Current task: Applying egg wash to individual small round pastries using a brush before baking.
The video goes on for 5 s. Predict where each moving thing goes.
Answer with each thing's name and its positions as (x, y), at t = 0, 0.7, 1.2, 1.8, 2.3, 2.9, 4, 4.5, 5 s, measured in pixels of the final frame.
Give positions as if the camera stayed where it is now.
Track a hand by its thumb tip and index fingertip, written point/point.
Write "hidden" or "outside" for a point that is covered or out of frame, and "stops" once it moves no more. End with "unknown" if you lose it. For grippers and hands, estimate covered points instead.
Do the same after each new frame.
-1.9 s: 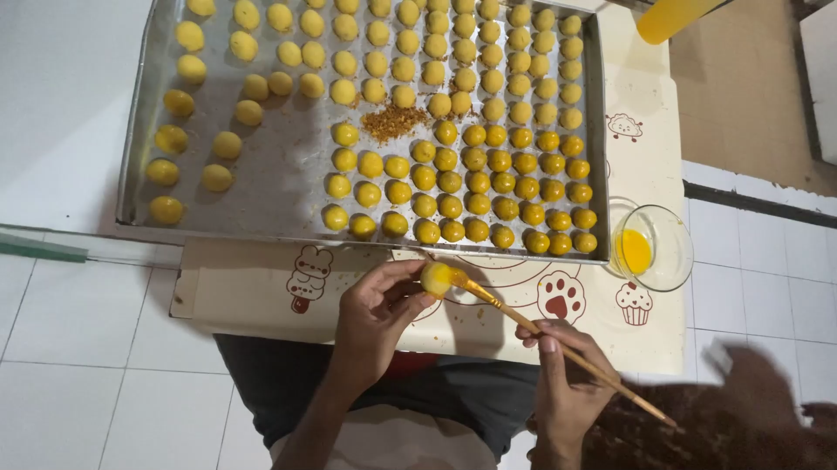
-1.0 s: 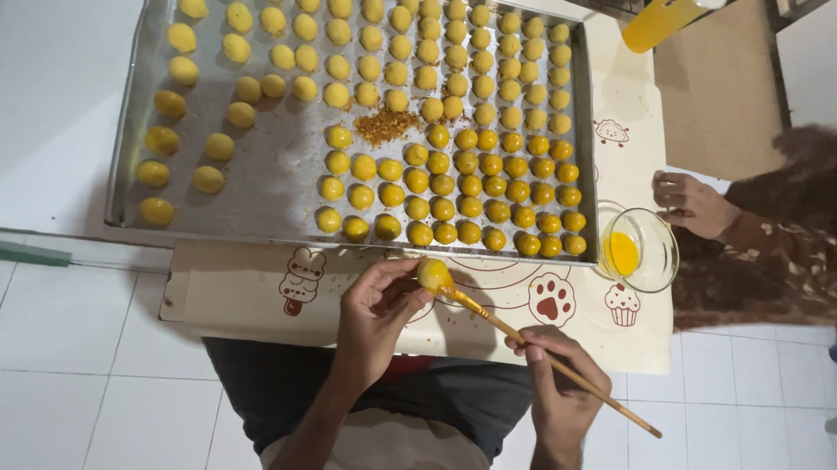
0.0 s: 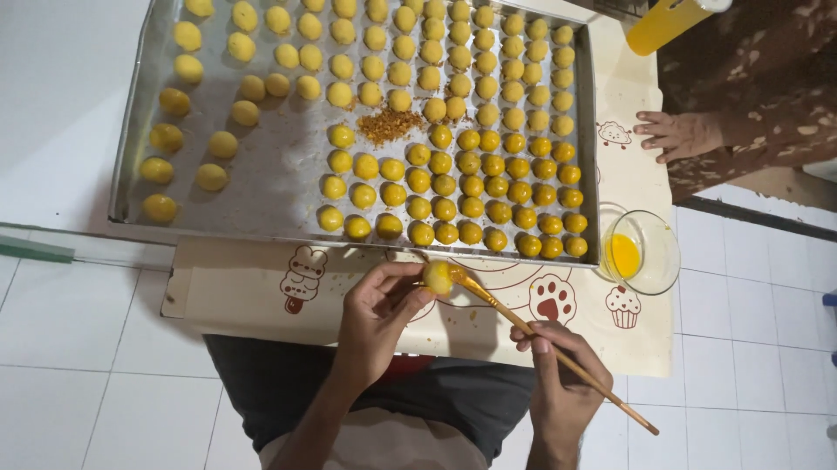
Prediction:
wooden-handled brush: (553, 350) (549, 360) (549, 348) (567, 351) (562, 370) (573, 364) (553, 381) (562, 376) (567, 375)
right hand: (539, 337)/(534, 327) (536, 349)/(529, 342) (553, 338)/(537, 335) (566, 335)/(551, 334) (558, 358)/(547, 356) (565, 339)/(549, 341) (531, 362)/(523, 355) (545, 359)/(539, 353) (549, 357)/(546, 348)

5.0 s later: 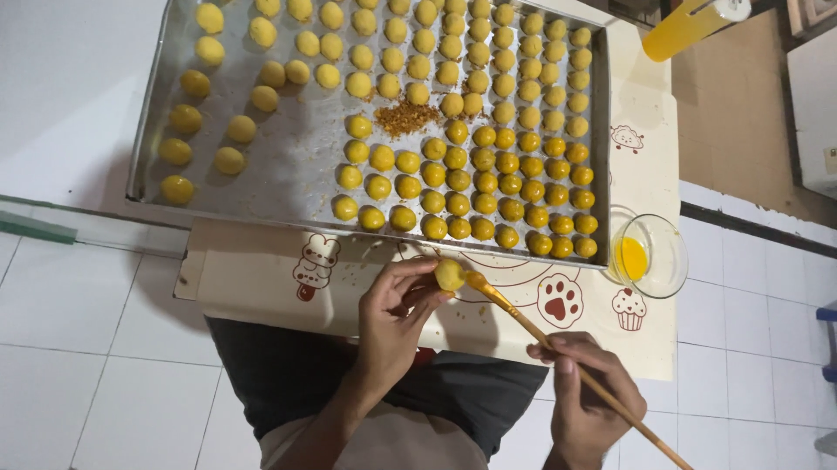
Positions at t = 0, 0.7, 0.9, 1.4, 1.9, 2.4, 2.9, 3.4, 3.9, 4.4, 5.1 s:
wooden-handled brush: (579, 372) (557, 374) (556, 373) (572, 375) (611, 360) (604, 366) (603, 345) (619, 336) (629, 281) (620, 233) (605, 253)
small round yellow pastry: (450, 274) (446, 271) (448, 272) (446, 273) (447, 276) (446, 278) (447, 277) (448, 291) (455, 307) (457, 314) (448, 310)
left hand: (446, 296)/(435, 271) (443, 293)/(433, 266) (449, 296)/(435, 266) (445, 297)/(432, 268) (444, 299)/(433, 269) (443, 298)/(433, 269) (443, 298)/(433, 269) (440, 309)/(435, 278) (447, 321)/(444, 294) (444, 327)/(446, 299) (442, 325)/(437, 297)
right hand: (562, 354)/(559, 345) (537, 359)/(528, 354) (529, 354)/(524, 347) (546, 352)/(537, 350) (572, 328)/(566, 322) (563, 340)/(560, 335) (562, 319)/(555, 317) (576, 320)/(567, 305) (596, 283)/(587, 273) (596, 235)/(577, 248) (575, 262)/(555, 257)

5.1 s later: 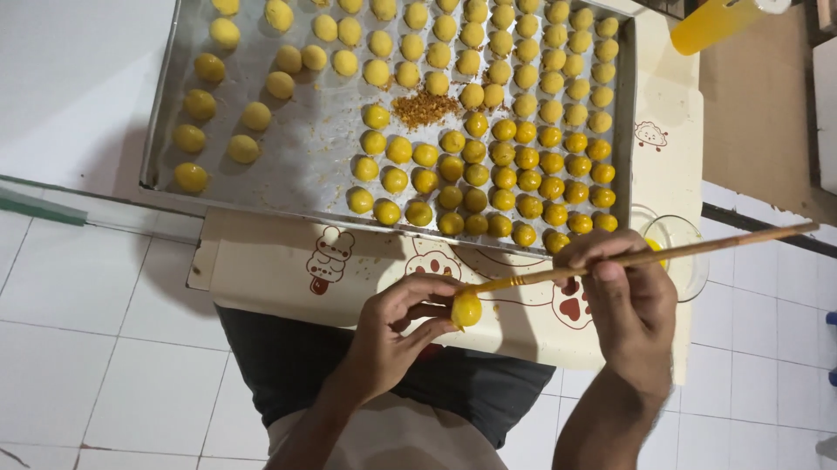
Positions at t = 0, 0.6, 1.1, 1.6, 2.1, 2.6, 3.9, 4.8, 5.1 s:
wooden-handled brush: (637, 258) (599, 269) (598, 290) (604, 318) (578, 314) (504, 254) (591, 284) (572, 284) (545, 283)
small round yellow pastry: (466, 309) (452, 295) (434, 278) (431, 276) (422, 271) (363, 226) (349, 117) stops
left hand: (459, 325)/(455, 296) (446, 313)/(441, 277) (434, 298)/(419, 266) (431, 296)/(417, 264) (420, 291)/(405, 262) (367, 248)/(346, 224) (352, 139)/(339, 89) (347, 135)/(329, 92) (287, 129)/(252, 107)
right hand: (604, 266)/(582, 260) (602, 267)/(577, 269) (600, 286)/(579, 286) (598, 316)/(579, 308) (568, 306)/(549, 302) (496, 246)/(473, 250) (579, 266)/(562, 264) (565, 271)/(548, 268) (536, 270)/(520, 264)

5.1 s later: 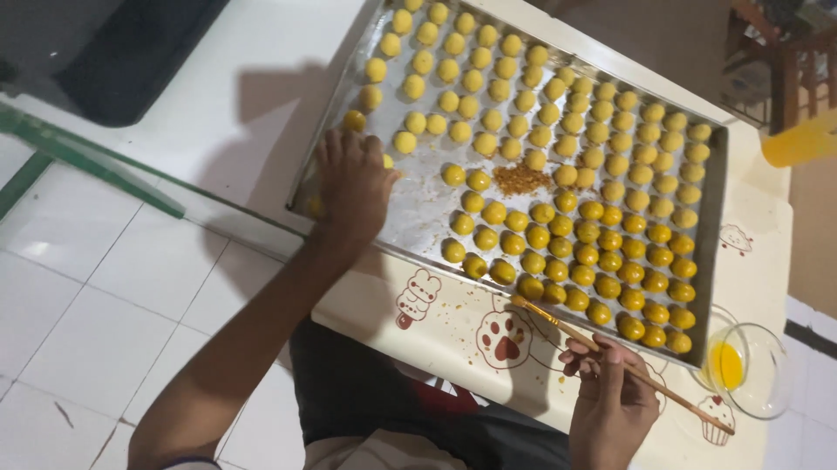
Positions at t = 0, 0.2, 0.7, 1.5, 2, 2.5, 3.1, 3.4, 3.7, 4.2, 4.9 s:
wooden-handled brush: (621, 364) (617, 367) (616, 361) (707, 425) outside (825, 442) (816, 454) (787, 445) (818, 467) (795, 467) outside
small round yellow pastry: (385, 162) (387, 163) (417, 184) (532, 331) (588, 369) (605, 388) (588, 388) (583, 388) (584, 386) (590, 388) (658, 398)
left hand: (397, 175)/(375, 154) (400, 173)/(372, 151) (428, 193)/(407, 160) (525, 352)/(520, 311) (560, 384)/(552, 353) (573, 405)/(570, 370) (560, 406)/(553, 374) (556, 407)/(549, 373) (558, 406)/(551, 373) (562, 407)/(557, 375) (622, 414)/(614, 378)
right hand: (614, 349)/(595, 340) (610, 351)/(591, 344) (627, 358)/(608, 353) (701, 411)/(686, 397) (831, 455)/(825, 447) (799, 411)/(786, 414) (802, 431)/(807, 425) (770, 420)/(772, 411) (812, 438)/(806, 435) (798, 441)/(788, 439) (793, 460)/(783, 450)

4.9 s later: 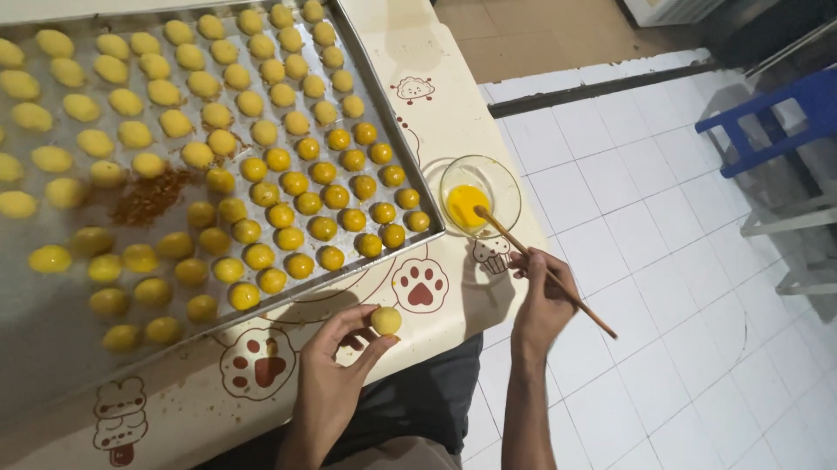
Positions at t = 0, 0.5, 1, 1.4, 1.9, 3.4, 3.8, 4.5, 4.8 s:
wooden-handled brush: (545, 272) (529, 284) (356, 359) (327, 374) (364, 356) (345, 388) (356, 372) (375, 380) (385, 389)
small round yellow pastry: (386, 320) (359, 324) (212, 359) (178, 383) (208, 381) (202, 389) (205, 389) (219, 374) (223, 371)
left hand: (396, 340)/(379, 310) (369, 341)/(356, 316) (230, 376)/(200, 344) (197, 402)/(162, 377) (223, 399)/(193, 375) (218, 407)/(176, 385) (223, 407)/(187, 382) (234, 395)/(209, 365) (241, 391)/(214, 362)
right hand: (537, 254)/(531, 250) (516, 266)/(517, 263) (322, 360)/(321, 348) (287, 369)/(281, 363) (319, 357)/(316, 348) (274, 386)/(282, 382) (298, 361)/(300, 364) (324, 376)/(320, 363) (337, 386)/(331, 378)

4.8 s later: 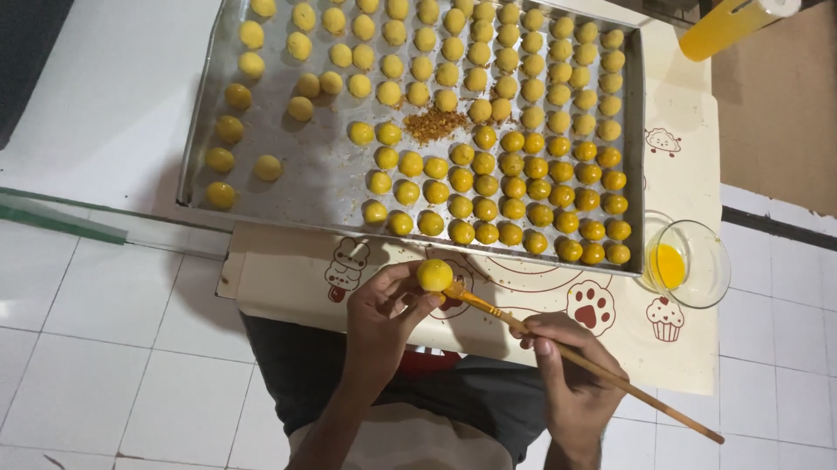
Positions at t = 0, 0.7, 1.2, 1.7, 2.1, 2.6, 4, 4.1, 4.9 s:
wooden-handled brush: (583, 364) (580, 343) (580, 350) (578, 367) (572, 367) (576, 372) (557, 390) (547, 388) (582, 378)
small round yellow pastry: (434, 275) (451, 284) (452, 276) (447, 275) (451, 276) (456, 274) (461, 279) (460, 277) (453, 268)
left hand: (442, 298)/(428, 265) (462, 307)/(448, 276) (451, 294)/(447, 267) (448, 294)/(438, 270) (451, 294)/(445, 271) (457, 294)/(449, 270) (455, 297)/(448, 263) (454, 296)/(445, 262) (461, 290)/(436, 263)
right hand: (538, 338)/(532, 329) (563, 328)/(552, 327) (554, 327)/(547, 323) (543, 345)/(541, 334) (540, 344)/(539, 335) (556, 355)/(549, 343) (528, 372)/(526, 361) (524, 371)/(520, 362) (543, 347)/(538, 336)

